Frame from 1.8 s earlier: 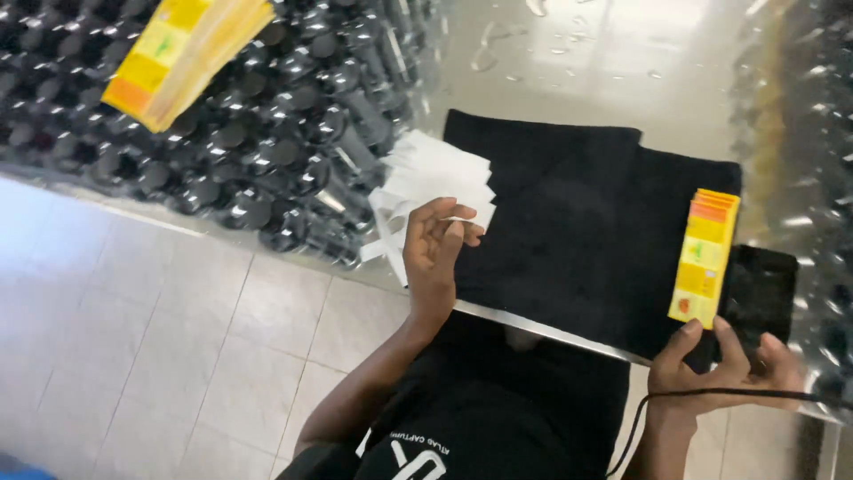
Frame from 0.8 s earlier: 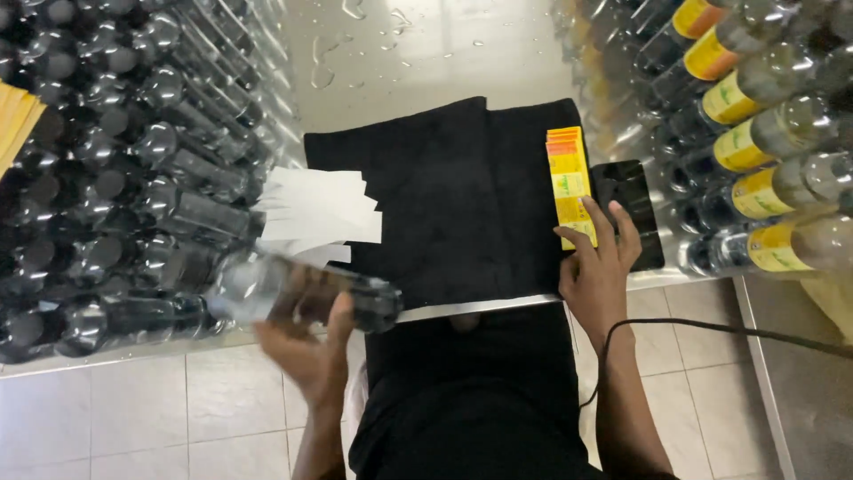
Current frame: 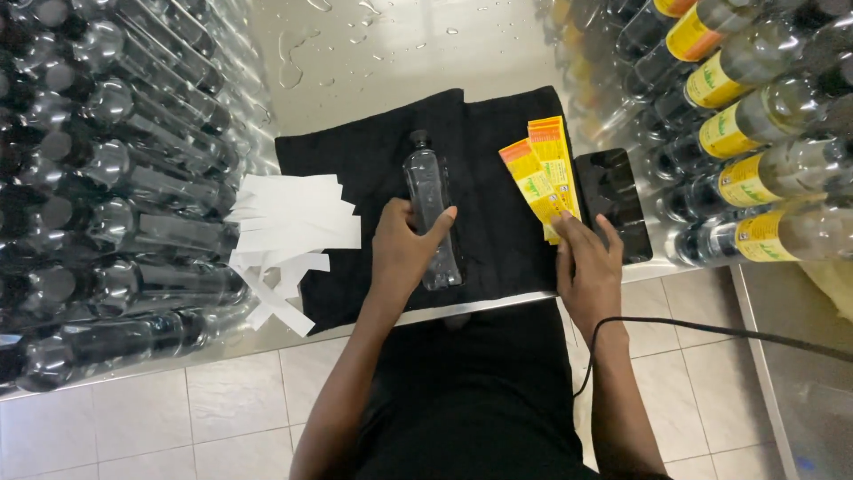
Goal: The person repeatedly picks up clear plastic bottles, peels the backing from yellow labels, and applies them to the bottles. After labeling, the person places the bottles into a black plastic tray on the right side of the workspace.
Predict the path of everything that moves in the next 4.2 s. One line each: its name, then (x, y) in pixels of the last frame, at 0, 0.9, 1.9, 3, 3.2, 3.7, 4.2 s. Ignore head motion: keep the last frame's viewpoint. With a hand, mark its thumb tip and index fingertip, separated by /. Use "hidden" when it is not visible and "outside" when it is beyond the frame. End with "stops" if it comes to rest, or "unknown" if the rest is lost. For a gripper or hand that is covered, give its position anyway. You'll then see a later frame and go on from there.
clear plastic bottle with black cap: (431, 213) (413, 224) stops
yellow label: (536, 191) (525, 257) (455, 275) (487, 291) (469, 290) (568, 210) (394, 273)
white label backing strip: hidden (533, 248) (466, 265) (503, 277) (468, 278) (295, 198) (294, 199)
left hand: (457, 210)/(420, 216) (473, 260)/(475, 241) (410, 250)/(401, 213) (477, 319)/(487, 284) (433, 276)/(450, 263) (256, 185)/(222, 163) (376, 254)/(375, 236)
right hand: (561, 243)/(558, 220) (494, 255)/(504, 234) (521, 300)/(523, 295) (488, 304)/(491, 296) (495, 298)/(491, 286) (603, 247)/(608, 223) (458, 312)/(443, 288)

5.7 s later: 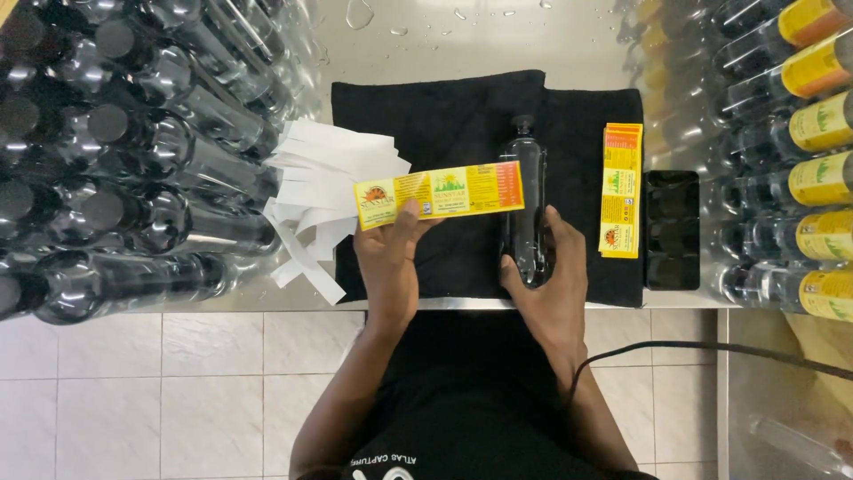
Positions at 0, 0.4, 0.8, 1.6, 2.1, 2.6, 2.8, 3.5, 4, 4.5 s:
yellow label: (440, 195) (518, 215) (523, 221) (527, 206) (528, 203) (527, 203) (529, 204) (529, 202) (528, 200) (526, 240)
left hand: (418, 201)/(388, 178) (490, 218)/(482, 201) (497, 217)/(491, 209) (498, 197)/(490, 189) (499, 196)/(491, 189) (501, 195)/(491, 188) (501, 195)/(491, 188) (503, 197)/(492, 191) (506, 192)/(489, 177) (517, 233)/(503, 210)
right hand: (503, 263)/(548, 211) (525, 264)/(557, 224) (553, 218)/(555, 224) (553, 197)/(567, 204) (558, 194)/(567, 206) (558, 194)/(566, 204) (558, 194)/(565, 205) (560, 196)/(566, 210) (541, 197)/(550, 203) (534, 252)/(567, 209)

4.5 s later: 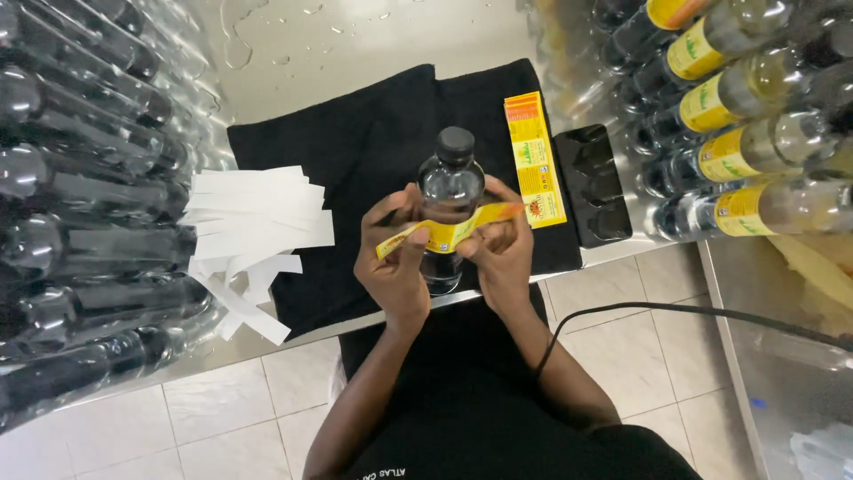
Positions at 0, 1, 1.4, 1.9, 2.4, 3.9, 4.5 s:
clear plastic bottle with black cap: (449, 211) (478, 209) (430, 238) (412, 269) (412, 295) (418, 241) (410, 259)
yellow label: (446, 235) (483, 232) (445, 268) (419, 279) (447, 326) (429, 254) (418, 260)
left hand: (429, 232)/(410, 213) (435, 293)/(419, 262) (398, 283)/(407, 237) (336, 284)/(376, 223) (339, 322)/(431, 258) (365, 278)/(419, 205) (408, 267)/(386, 204)
right hand: (460, 243)/(487, 192) (494, 268)/(473, 232) (425, 297)/(458, 234) (431, 291)/(465, 252) (424, 308)/(446, 257) (496, 274)/(495, 208) (453, 291)/(421, 293)

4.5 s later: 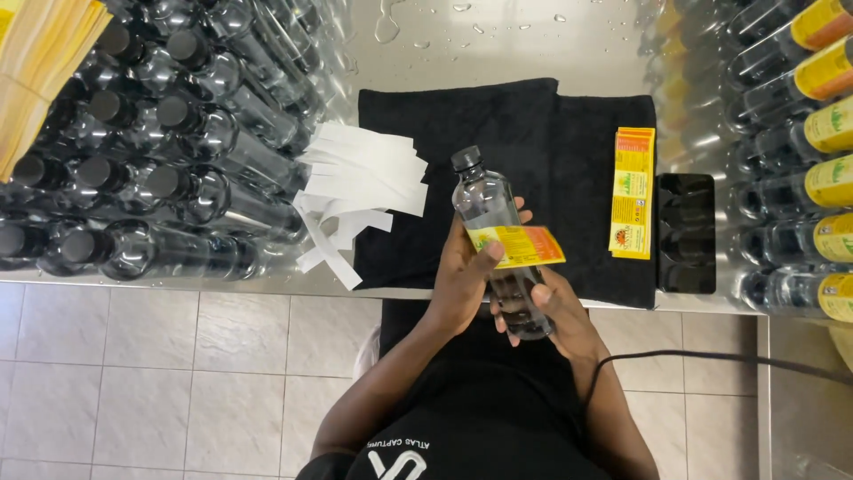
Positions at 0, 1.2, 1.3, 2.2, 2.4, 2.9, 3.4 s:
clear plastic bottle with black cap: (500, 244) (506, 247) (508, 245) (514, 245) (514, 240) (520, 237) (538, 247)
yellow label: (509, 247) (504, 262) (506, 261) (518, 252) (517, 247) (521, 242) (538, 270)
left hand: (504, 247)/(492, 189) (542, 280)/(503, 206) (541, 275)/(504, 205) (541, 250)/(510, 199) (547, 243)/(516, 201) (555, 253)/(511, 194) (591, 302)/(500, 178)
right hand: (535, 284)/(497, 280) (500, 313)/(529, 262) (499, 313)/(533, 263) (503, 302)/(551, 263) (507, 295)/(558, 257) (512, 291)/(560, 253) (519, 296)/(567, 256)

